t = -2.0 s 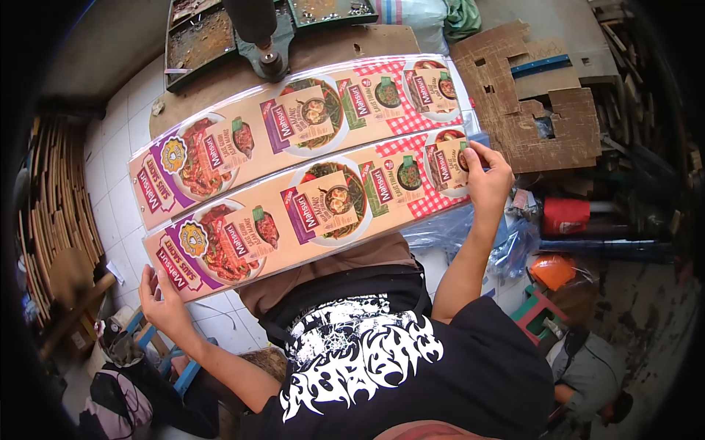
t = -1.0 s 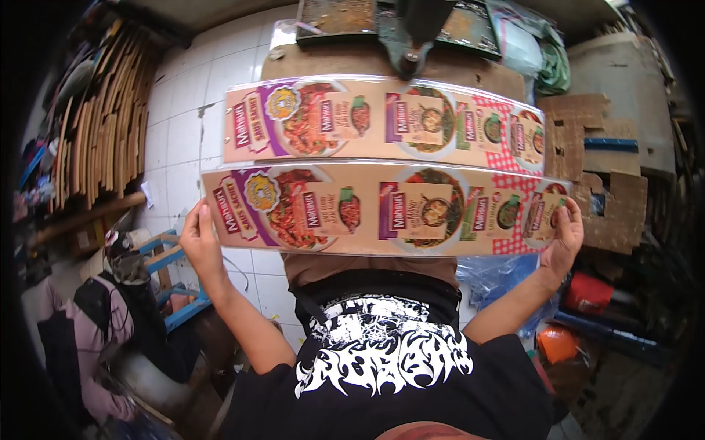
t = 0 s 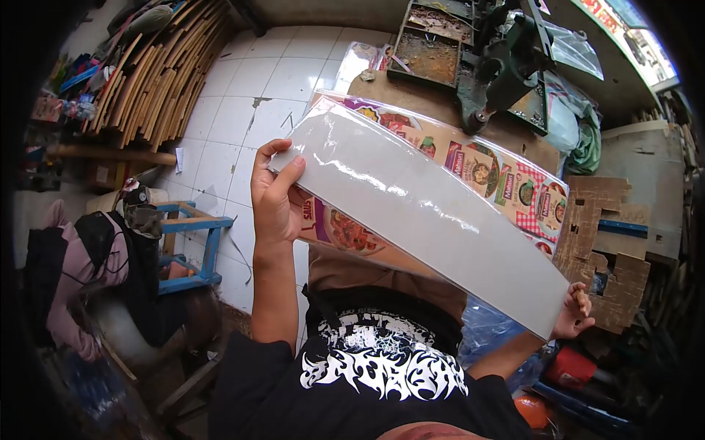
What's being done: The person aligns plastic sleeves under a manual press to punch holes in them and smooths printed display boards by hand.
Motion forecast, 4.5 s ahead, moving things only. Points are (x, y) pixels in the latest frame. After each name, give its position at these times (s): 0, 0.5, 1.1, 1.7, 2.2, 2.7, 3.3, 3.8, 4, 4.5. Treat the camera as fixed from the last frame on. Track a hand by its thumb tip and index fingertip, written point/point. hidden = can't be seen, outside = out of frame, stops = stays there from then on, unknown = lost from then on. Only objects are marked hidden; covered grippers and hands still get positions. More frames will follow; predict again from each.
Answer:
printed Mahsuri display board in plastic sleeve with grey back: (427, 214) (470, 253) (497, 222) (486, 204) (488, 201) (486, 214) (487, 200) (488, 205) stops
left hand: (297, 157)/(287, 139) (399, 183)/(393, 159) (467, 143)/(466, 138) (452, 139)/(456, 138) (452, 136)/(457, 137) unknown
right hand: (596, 321)/(587, 317) (536, 295)/(542, 261) (518, 253)/(531, 224) (514, 239)/(526, 210) (514, 234)/(526, 208) stops

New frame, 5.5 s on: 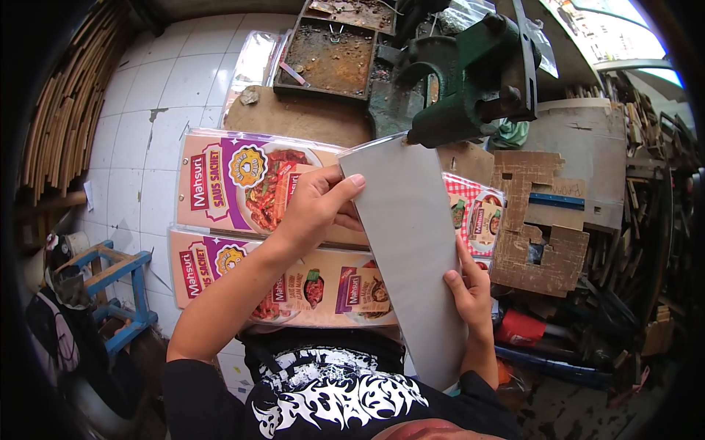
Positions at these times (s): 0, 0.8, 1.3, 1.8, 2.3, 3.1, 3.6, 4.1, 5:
printed Mahsuri display board in plastic sleeve with grey back: (414, 255) (414, 257) (414, 258) (413, 255) (413, 267) stops
left hand: (360, 177)/(371, 183) (359, 177)/(369, 182) (359, 177)/(372, 185) (360, 177)/(370, 184) (358, 180)/(368, 182) (367, 202)/(378, 188) stops
right hand: (448, 271)/(457, 239) (447, 271)/(458, 237) (447, 272)/(455, 240) (448, 271)/(456, 239) (448, 277)/(462, 241) (475, 133)/(474, 126) (440, 102)/(442, 99) (445, 98)/(445, 94) (460, 102)/(460, 98)

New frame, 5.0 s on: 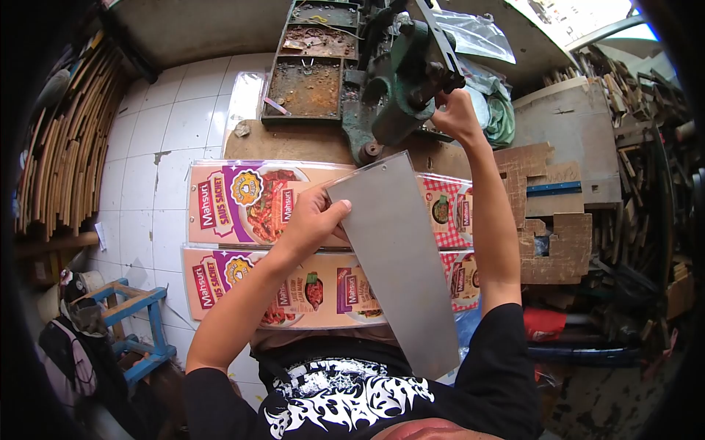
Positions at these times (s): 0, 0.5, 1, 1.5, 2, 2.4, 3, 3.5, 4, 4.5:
printed Mahsuri display board in plastic sleeve with grey back: (402, 260) (399, 262) (397, 263) (396, 264) (397, 265) (399, 265) (401, 268) (403, 267) (422, 266) (421, 238)
left hand: (350, 202)/(360, 191) (348, 202)/(359, 191) (348, 203)/(358, 194) (347, 202)/(358, 198) (348, 202)/(359, 198) (348, 202)/(359, 198) (348, 201)/(358, 193) (348, 202)/(360, 195) (365, 198)/(373, 200) (369, 183)/(376, 187)
right hand: (422, 106)/(422, 103) (408, 132)/(410, 127) (381, 146)/(381, 133) (379, 149)/(379, 137) (379, 150)/(376, 136) (395, 148)/(397, 143) (391, 150)/(389, 145) (438, 252)/(440, 220) (439, 255)/(449, 217) (441, 227)/(451, 192)

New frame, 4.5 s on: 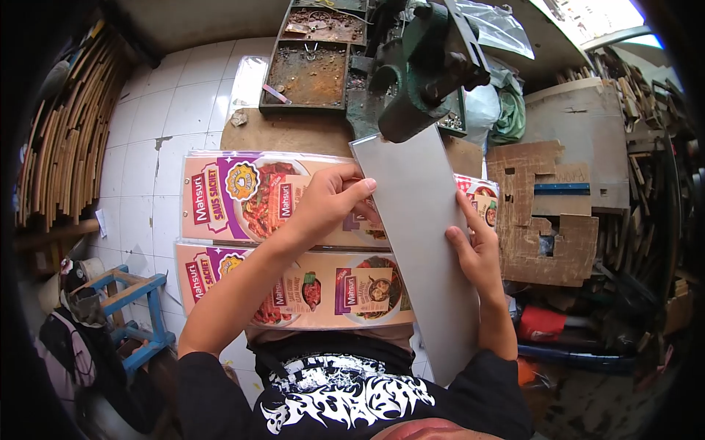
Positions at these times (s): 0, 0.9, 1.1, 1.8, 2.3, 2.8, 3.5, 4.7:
printed Mahsuri display board in plastic sleeve with grey back: (426, 242) (429, 239) (430, 239) (431, 243) (429, 243) (429, 244) (433, 253) (420, 300)
left hand: (373, 181)/(381, 184) (371, 182)/(379, 185) (371, 182)/(379, 185) (371, 183)/(381, 185) (370, 185)/(379, 187) (371, 184)/(380, 187) (356, 203)/(378, 196) (365, 315)/(379, 287)
right hand: (448, 229)/(460, 193) (449, 228)/(459, 194) (448, 227)/(458, 194) (448, 228)/(457, 193) (447, 228)/(457, 192) (448, 227)/(457, 193) (459, 251)/(477, 217) (451, 319)/(366, 352)

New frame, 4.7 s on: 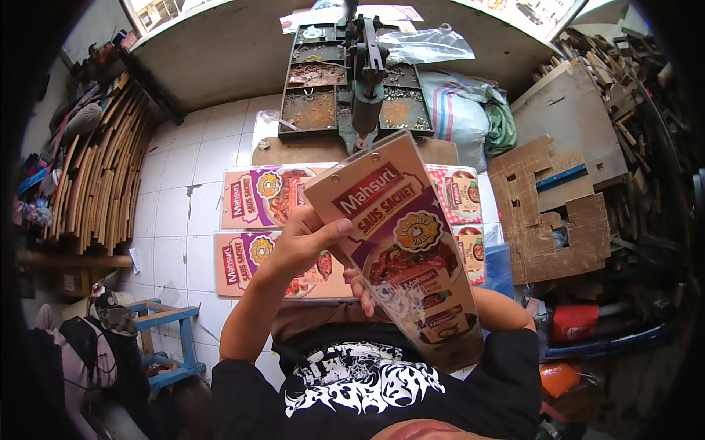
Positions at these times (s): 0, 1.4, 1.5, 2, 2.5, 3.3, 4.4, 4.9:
printed Mahsuri display board in plastic sleeve with grey back: (410, 253) (346, 194) stops
left hand: (344, 221)/(357, 211) (234, 225)/(228, 219) (260, 235)/(253, 221) (455, 338)/(458, 324) (545, 425)/(556, 416) (523, 402)/(534, 392) (211, 258)/(209, 254) (201, 259)/(202, 254)
right hand: (419, 235)/(358, 274) (466, 223)/(475, 200) (463, 222)/(473, 199) (413, 225)/(416, 203) (357, 273)/(347, 255) (355, 293)/(344, 277) (484, 245)/(488, 242) (485, 245)/(484, 243)

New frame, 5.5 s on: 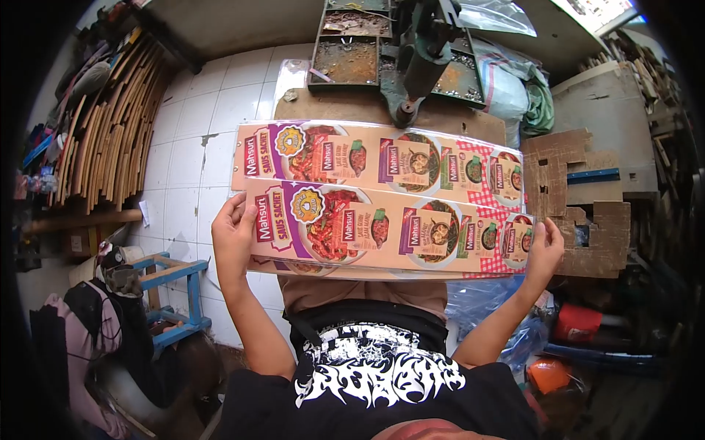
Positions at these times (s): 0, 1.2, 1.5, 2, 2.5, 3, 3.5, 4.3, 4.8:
printed Mahsuri display board in plastic sleeve: (401, 231) (401, 230) (400, 229) (400, 229) (401, 230) (400, 230) (400, 229) (398, 259) (398, 257)
left hand: (253, 205)/(248, 194) (253, 201)/(247, 191) (252, 201)/(247, 191) (252, 202)/(249, 191) (252, 203)/(247, 191) (252, 202)/(247, 192) (252, 202)/(247, 190) (241, 202)/(249, 217) (243, 198)/(254, 211)
right hand: (544, 226)/(550, 223) (433, 81)/(436, 78) (417, 103)/(422, 101) (411, 105)/(412, 101) (450, 89)/(449, 84) (444, 86)/(440, 83) (493, 80)/(484, 76) (456, 188)/(446, 176) (431, 206)/(427, 204)

